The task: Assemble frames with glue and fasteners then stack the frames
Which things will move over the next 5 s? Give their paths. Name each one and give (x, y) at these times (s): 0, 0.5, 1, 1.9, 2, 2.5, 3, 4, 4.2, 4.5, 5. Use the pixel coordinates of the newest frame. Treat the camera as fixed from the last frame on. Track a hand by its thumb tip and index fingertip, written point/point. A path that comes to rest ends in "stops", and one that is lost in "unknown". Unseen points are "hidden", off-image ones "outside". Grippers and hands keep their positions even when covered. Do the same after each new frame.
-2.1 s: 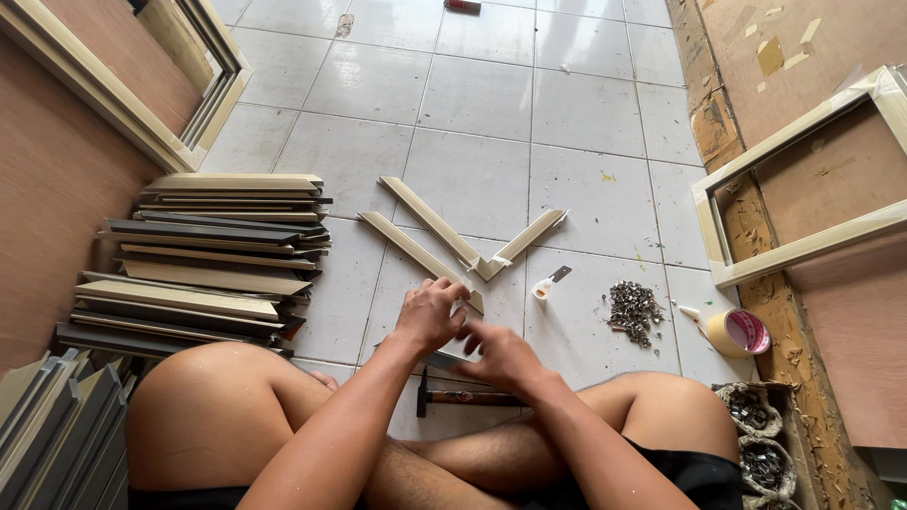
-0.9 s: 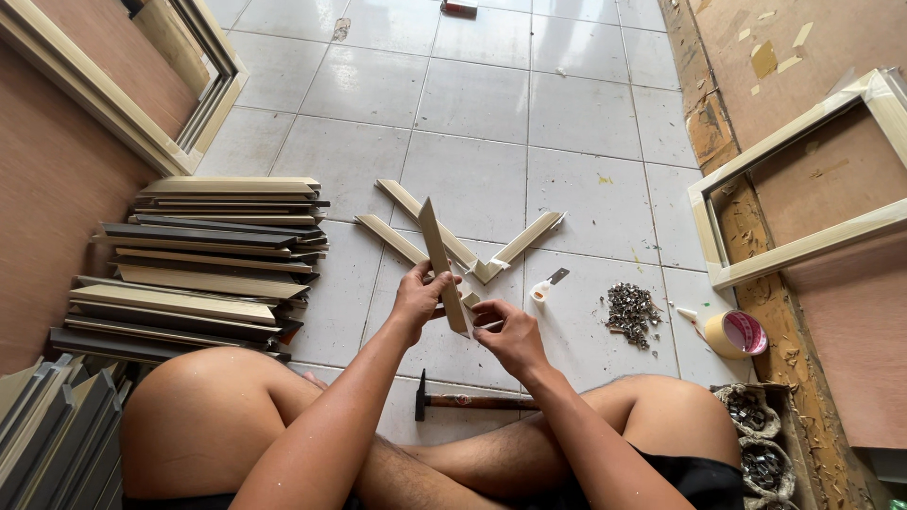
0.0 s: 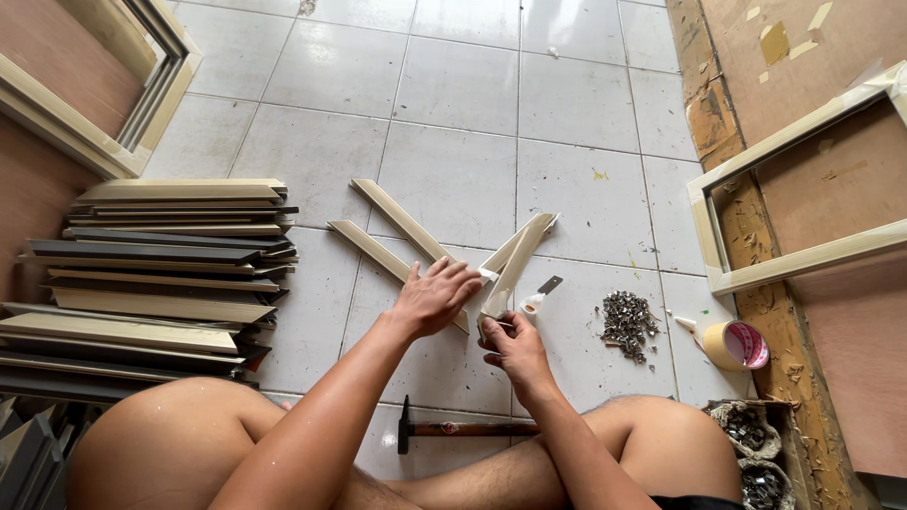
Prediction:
short beige frame strip: (513, 272) (514, 277) (500, 266) (498, 258) stops
long beige frame strip: (388, 262) (388, 262) (380, 275) (381, 287) (380, 286) (383, 283) (383, 283) (380, 288) (383, 288) stops
left hand: (478, 279)/(481, 275) (470, 278)/(459, 262) (457, 326)/(458, 309) (464, 323)/(464, 305) (465, 323)/(464, 305) (464, 322)/(465, 304) (464, 321)/(466, 304) (466, 320)/(467, 306) (468, 324)/(470, 299) (469, 321)/(484, 300) (469, 325)/(485, 317)
right hand: (484, 319)/(488, 317) (487, 310)/(496, 311) (483, 310)/(497, 308) (485, 297)/(488, 315) (488, 294)/(487, 315) (487, 298)/(493, 322) (489, 297)/(489, 322) (487, 298)/(489, 322) (486, 299)/(489, 321) (486, 302)/(483, 324) (521, 322)/(544, 319)

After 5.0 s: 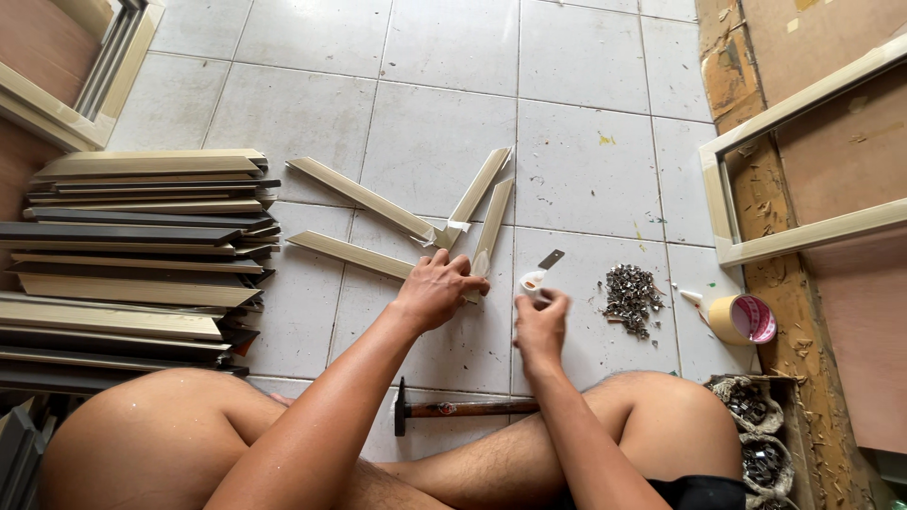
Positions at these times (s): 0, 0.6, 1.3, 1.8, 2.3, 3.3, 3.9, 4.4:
small white glue bottle: (531, 283) (493, 316) (482, 323) (481, 322) (482, 321) (537, 280) stops
right hand: (518, 299)/(542, 295) (486, 328)/(496, 323) (479, 335)/(487, 335) (478, 335)/(488, 336) (480, 332)/(488, 335) (529, 286)/(540, 275) (478, 305)/(486, 304) (476, 307)/(486, 304)

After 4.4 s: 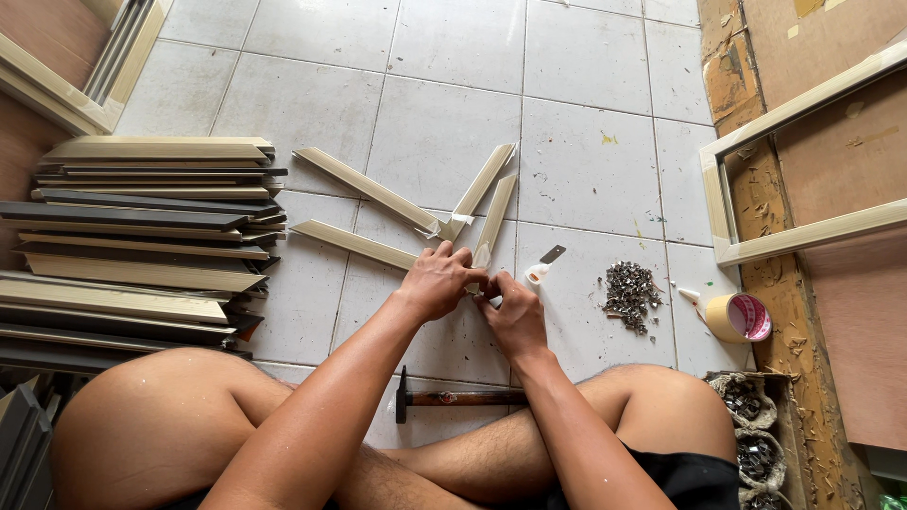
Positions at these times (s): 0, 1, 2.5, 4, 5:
short beige frame strip: (493, 224) (498, 222) (545, 252) (495, 344) (493, 375)
long beige frame strip: (381, 252) (384, 245) (394, 210) (409, 159) (455, 162)
small white glue bottle: (536, 275) (536, 275) (536, 275) (536, 272) (482, 309)
left hand: (465, 291)/(477, 289) (475, 296)/(480, 295) (452, 286)/(433, 255) (439, 307)/(445, 271) (437, 305)/(456, 284)
right hand: (478, 297)/(489, 294) (500, 297)/(499, 290) (483, 298)/(486, 287) (525, 269)/(520, 266) (468, 317)/(468, 307)

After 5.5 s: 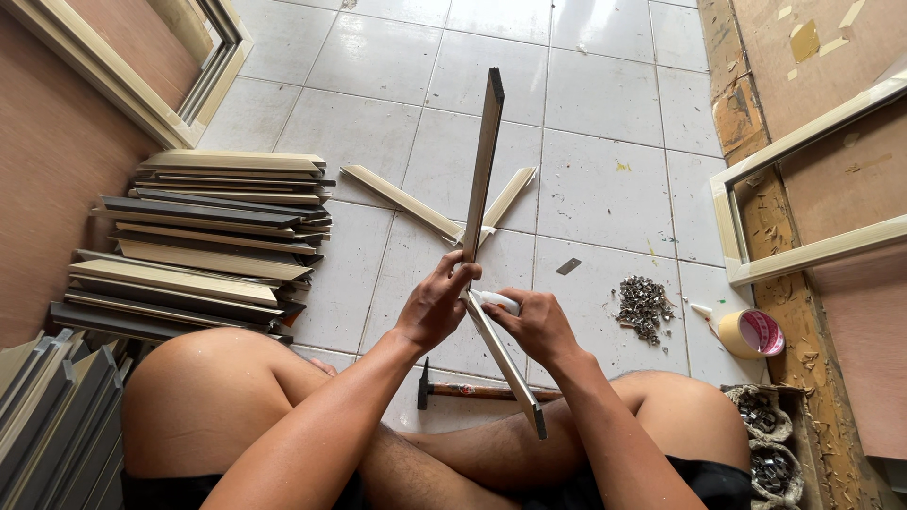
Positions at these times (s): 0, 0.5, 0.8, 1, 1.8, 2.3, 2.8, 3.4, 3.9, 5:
short beige frame strip: (505, 363) (505, 363) (506, 363) (506, 362) (437, 357) (437, 359) (437, 359) (436, 359) (435, 358) (468, 346)
long beige frame strip: (482, 176) (484, 176) (484, 176) (484, 175) (398, 199) (398, 200) (398, 200) (397, 200) (396, 200) (403, 203)
small white glue bottle: (497, 302) (497, 301) (498, 302) (497, 302) (513, 290) (510, 296) (510, 297) (511, 297) (514, 295) (559, 292)
left hand: (458, 298)/(477, 277) (458, 299)/(477, 278) (459, 301)/(476, 279) (459, 300)/(476, 278) (488, 307)/(460, 282) (467, 287)/(465, 281) (455, 284)/(465, 281) (464, 290)/(461, 283) (489, 305)/(458, 279) (443, 290)/(459, 290)
right hand: (484, 304)/(487, 303) (485, 304)/(488, 307) (486, 304)/(488, 306) (486, 304)/(488, 305) (497, 290)/(500, 292) (495, 299)/(498, 298) (496, 298)/(498, 299) (497, 297)/(497, 298) (500, 297)/(499, 299) (468, 352)/(475, 301)

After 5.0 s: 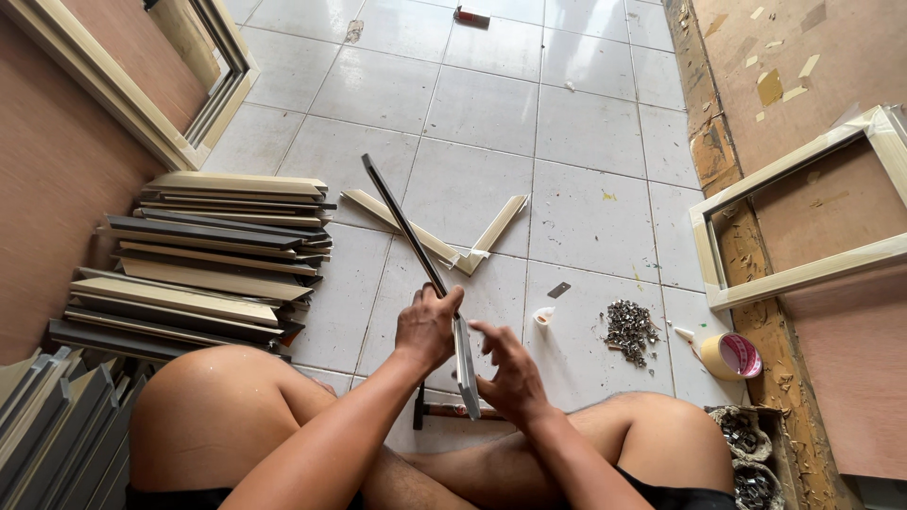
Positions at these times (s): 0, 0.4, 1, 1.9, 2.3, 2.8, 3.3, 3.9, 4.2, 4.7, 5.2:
short beige frame strip: (465, 366) (550, 294) (525, 288) (526, 310) (534, 316) (543, 313) (545, 309) (542, 301) (548, 190) (536, 179) (512, 198)
long beige frame strip: (405, 228) (431, 247) (393, 277) (396, 293) (402, 294) (411, 297) (414, 297) (413, 295) (447, 251) (485, 244) (482, 269)
taped L-shaped frame half: (469, 264) (469, 264) (469, 264) (469, 264) (469, 264) (469, 264) (469, 264) (469, 264) (469, 264) (468, 238) (399, 305)
left hand: (442, 311)/(456, 312) (454, 291)/(428, 275) (442, 312)/(421, 307) (444, 328)/(431, 320) (451, 332)/(437, 320) (426, 292)/(424, 292) (432, 293)/(429, 292) (404, 276)/(429, 291) (449, 249)/(452, 252) (501, 273)/(493, 241) (470, 297)/(473, 277)
right hand: (465, 371)/(472, 322) (531, 307)/(515, 320) (523, 320)/(510, 312) (516, 350)/(509, 326) (517, 337)/(513, 335) (521, 334)/(522, 332) (525, 331)/(524, 325) (536, 319)/(522, 308) (500, 317)/(493, 289) (523, 231)/(512, 237) (513, 247)/(496, 251)

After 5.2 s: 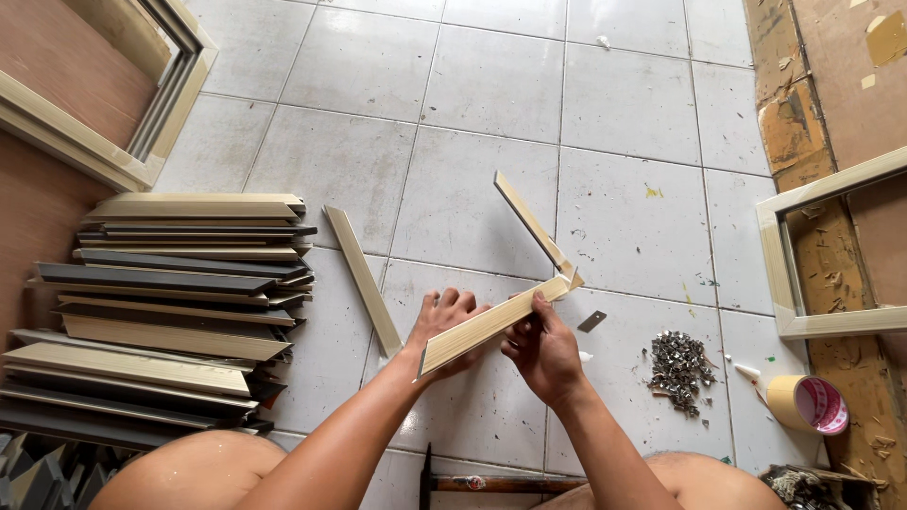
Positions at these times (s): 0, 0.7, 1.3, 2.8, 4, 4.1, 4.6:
short beige frame strip: (533, 227) (523, 209) (493, 190) (498, 201) stops
long beige frame strip: (495, 322) (517, 309) (537, 287) (538, 299) (528, 293) stops
taped L-shaped frame half: (395, 354) (370, 298) (358, 348) (358, 353) stops
left hand: (481, 343)/(485, 316) (463, 342)/(467, 318) (462, 377)/(475, 342) (466, 349)/(465, 348) (484, 353)/(503, 330) (482, 355)/(502, 334) (492, 369)/(509, 347)
right hand: (535, 292)/(513, 296) (483, 332)/(496, 310) (521, 361)/(538, 329) (503, 393)/(503, 381) (508, 367)/(525, 359) (512, 365)/(530, 360) (516, 347)/(531, 322)

